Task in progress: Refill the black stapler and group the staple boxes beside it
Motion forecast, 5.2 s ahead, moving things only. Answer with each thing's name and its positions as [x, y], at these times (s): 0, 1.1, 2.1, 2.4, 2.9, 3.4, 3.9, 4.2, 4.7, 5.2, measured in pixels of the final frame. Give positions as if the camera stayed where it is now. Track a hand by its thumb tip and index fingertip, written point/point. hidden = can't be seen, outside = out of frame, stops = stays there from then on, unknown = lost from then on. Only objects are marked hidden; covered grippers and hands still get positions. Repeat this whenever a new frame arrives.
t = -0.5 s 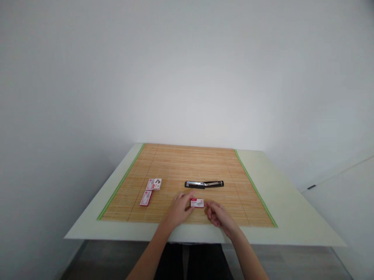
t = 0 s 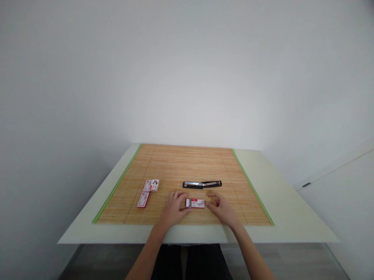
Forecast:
black stapler: [202, 184] [202, 184] [202, 184] [202, 184] [204, 191] [204, 192] [204, 192] [205, 192] [201, 192] [191, 192]
strip of metal staples: hidden [194, 200] hidden hidden [193, 191] [193, 191] hidden hidden hidden hidden
left hand: [191, 209]/[192, 195] [188, 207]/[189, 200] [194, 209]/[193, 197] [188, 190]/[184, 178] [192, 198]/[190, 191] stops
right hand: [206, 204]/[207, 198] [197, 201]/[198, 200] [204, 208]/[202, 199] [195, 203]/[195, 198] [196, 192]/[195, 191] [195, 193]/[195, 190] [194, 192]/[195, 196] [218, 192]/[222, 179] [213, 189]/[212, 183] [190, 196]/[190, 190]

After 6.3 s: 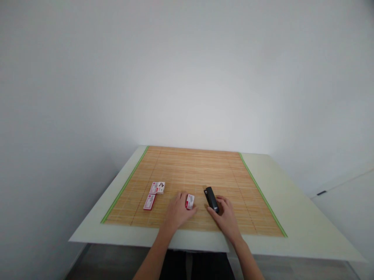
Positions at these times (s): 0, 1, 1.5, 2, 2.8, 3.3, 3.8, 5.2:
black stapler: [211, 199] [203, 198] stops
red and white staple box: [154, 187] [154, 187] [154, 188] [170, 184] [196, 204] [197, 203] hidden hidden
red and white staple box: [150, 201] [150, 201] [150, 201] [150, 201] [150, 201] [152, 201] [197, 202] [197, 201]
left hand: [195, 208]/[190, 196] [199, 215]/[197, 197] [158, 194]/[157, 181] [172, 192]/[170, 179] [195, 217]/[194, 192] [154, 208]/[154, 194] [199, 212]/[200, 198] unknown
right hand: [211, 208]/[214, 202] [205, 214]/[204, 200] [204, 214]/[208, 194] [205, 214]/[207, 194] [206, 213]/[206, 197] [206, 213]/[207, 196] [206, 213]/[205, 199] [201, 215]/[207, 195]

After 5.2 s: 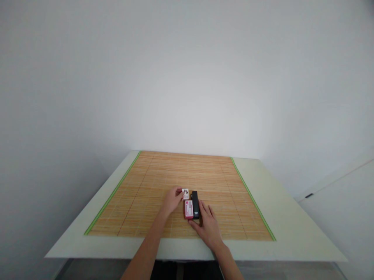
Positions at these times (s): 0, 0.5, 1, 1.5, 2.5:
black stapler: [195, 205] [196, 204] [196, 205] [195, 205] [227, 203]
red and white staple box: [189, 208] [189, 208] [189, 208] [189, 208] [222, 206]
small white staple box with black picture: hidden [188, 194] [188, 195] [187, 196] [219, 195]
right hand: [192, 222]/[198, 201] [193, 219]/[197, 201] [192, 221]/[196, 202] [192, 220]/[197, 201] [226, 217]/[226, 203]

